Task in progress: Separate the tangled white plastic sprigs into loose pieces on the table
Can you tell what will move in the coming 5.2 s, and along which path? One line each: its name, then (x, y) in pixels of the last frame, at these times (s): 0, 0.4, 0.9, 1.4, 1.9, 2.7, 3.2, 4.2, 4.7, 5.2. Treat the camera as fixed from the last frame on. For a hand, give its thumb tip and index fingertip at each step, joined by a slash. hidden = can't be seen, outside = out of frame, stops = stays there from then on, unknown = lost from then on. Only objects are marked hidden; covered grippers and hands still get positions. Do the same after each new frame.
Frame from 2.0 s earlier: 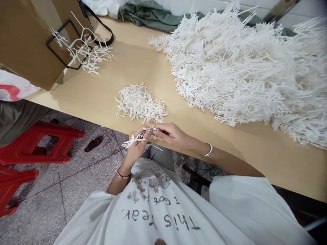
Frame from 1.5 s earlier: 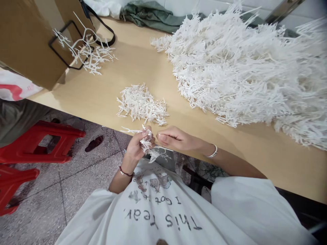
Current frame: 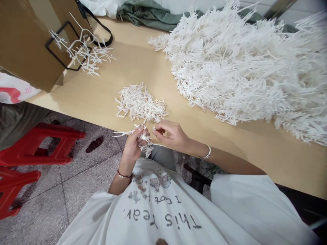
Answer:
white branched plastic sprig: (142, 140) (140, 137) (142, 137) (146, 133) (157, 155) (151, 147) (150, 160) (150, 163) (144, 156) (149, 147)
left hand: (143, 124)/(142, 134) (141, 123)/(141, 128) (145, 125)/(148, 127) (139, 134)/(145, 135) (154, 143)/(155, 140) (151, 132)/(150, 141) (157, 133)/(148, 143) (149, 125)/(146, 143) (138, 122)/(134, 135) (145, 124)/(147, 129)
right hand: (155, 132)/(159, 135) (157, 122)/(164, 125) (153, 131)/(153, 132) (163, 121)/(165, 130) (160, 134)/(165, 142) (155, 132)/(162, 140) (160, 134)/(170, 141) (164, 133)/(175, 138) (158, 124)/(168, 129) (160, 116)/(163, 114)

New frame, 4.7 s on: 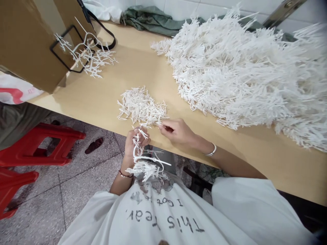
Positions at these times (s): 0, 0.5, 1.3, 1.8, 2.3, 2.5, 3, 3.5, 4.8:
white branched plastic sprig: (145, 160) (150, 150) (150, 150) (147, 162) (144, 160) (146, 156) (149, 149) (151, 148) (155, 150)
left hand: (140, 125)/(135, 138) (147, 127)/(148, 133) (152, 129)/(153, 136) (156, 134)/(146, 145) (143, 125)/(139, 138) (142, 124)/(143, 134) (149, 130)/(150, 126) (155, 136)/(156, 137) (153, 131)/(156, 135)
right hand: (159, 127)/(169, 133) (161, 120)/(164, 118) (157, 133)/(158, 137) (162, 136)/(166, 144) (163, 133)/(166, 142) (159, 127)/(159, 131) (160, 122)/(162, 115) (157, 130)/(161, 137) (153, 142)/(156, 131)

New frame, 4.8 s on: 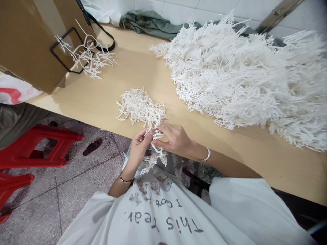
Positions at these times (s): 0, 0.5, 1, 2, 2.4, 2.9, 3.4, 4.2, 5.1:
white branched plastic sprig: (154, 150) (155, 150) (154, 158) (159, 152) (154, 150) (151, 157) (148, 154) (151, 148) (149, 149)
left hand: (153, 131)/(155, 136) (152, 132)/(154, 135) (155, 136)/(154, 144) (155, 133)/(154, 142) (153, 133)/(152, 142) (157, 137)/(156, 145) (150, 130)/(147, 139) (151, 130)/(149, 138) (147, 125)/(145, 135)
right hand: (152, 142)/(156, 132) (155, 136)/(160, 136) (158, 140)/(168, 148) (166, 135)/(166, 146) (156, 139)/(160, 144) (158, 140)/(165, 146) (160, 138)/(168, 145) (156, 129)/(156, 127) (158, 134)/(164, 144)

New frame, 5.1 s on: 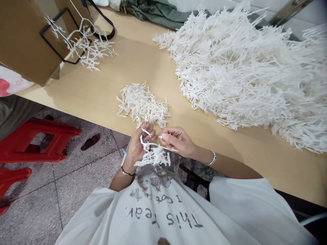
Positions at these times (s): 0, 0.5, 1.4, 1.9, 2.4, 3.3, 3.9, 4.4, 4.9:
white branched plastic sprig: (151, 150) (150, 146) (146, 151) (141, 146) (137, 164) (146, 171) (146, 164) (125, 163) (123, 161)
left hand: (149, 124)/(147, 134) (144, 123)/(144, 131) (136, 124)/(137, 136) (130, 121)/(133, 129) (114, 134)/(121, 150) (118, 143)/(116, 133) (143, 160)/(139, 155) (115, 154)/(118, 149) (124, 151)/(128, 158)
right hand: (161, 134)/(167, 144) (162, 121)/(160, 119) (166, 128)/(168, 138) (160, 112)/(161, 108) (154, 177)/(143, 150) (148, 158)/(149, 162) (151, 152)/(150, 158) (143, 171)/(133, 166) (157, 191)/(154, 193)

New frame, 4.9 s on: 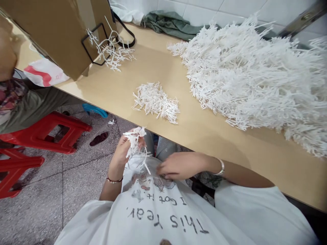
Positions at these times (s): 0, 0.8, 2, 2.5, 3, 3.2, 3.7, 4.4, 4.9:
white branched plastic sprig: (137, 144) (156, 133) (155, 137) (158, 141) (158, 143) (158, 144) (158, 145) (154, 134) (157, 131)
left hand: (139, 134)/(141, 142) (157, 127)/(163, 135) (159, 126)/(158, 133) (161, 128)/(158, 138) (160, 131)/(156, 141) (161, 131)/(156, 141) (159, 133)/(154, 143) (155, 122)/(151, 132) (156, 122)/(157, 135)
right hand: (165, 177)/(162, 179) (161, 120)/(165, 130) (162, 124)/(168, 136) (167, 126)/(178, 141) (168, 129)/(180, 143) (169, 129)/(180, 146) (169, 132)/(181, 147) (170, 119)/(179, 124) (163, 121)/(163, 123)

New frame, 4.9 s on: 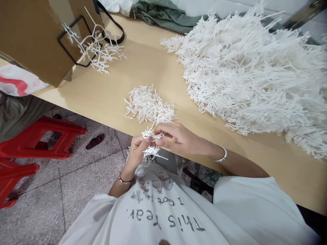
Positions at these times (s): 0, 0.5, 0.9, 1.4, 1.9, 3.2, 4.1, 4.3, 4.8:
white branched plastic sprig: (151, 148) (152, 157) (146, 157) (148, 152) (143, 148) (145, 174) (144, 150) (142, 147) (150, 157)
left hand: (150, 136)/(152, 150) (158, 148)/(153, 154) (148, 140)/(143, 151) (153, 141)/(147, 150) (160, 144)/(151, 152) (156, 154)/(147, 164) (141, 129)/(141, 138) (139, 126)/(137, 135) (152, 133)/(153, 140)
right hand: (157, 138)/(158, 138) (158, 145)/(172, 153) (166, 145)/(181, 154) (166, 115)/(168, 119) (153, 152)/(164, 143) (160, 151)/(173, 157) (162, 113)/(165, 115) (163, 113)/(161, 106) (152, 140)/(148, 139)

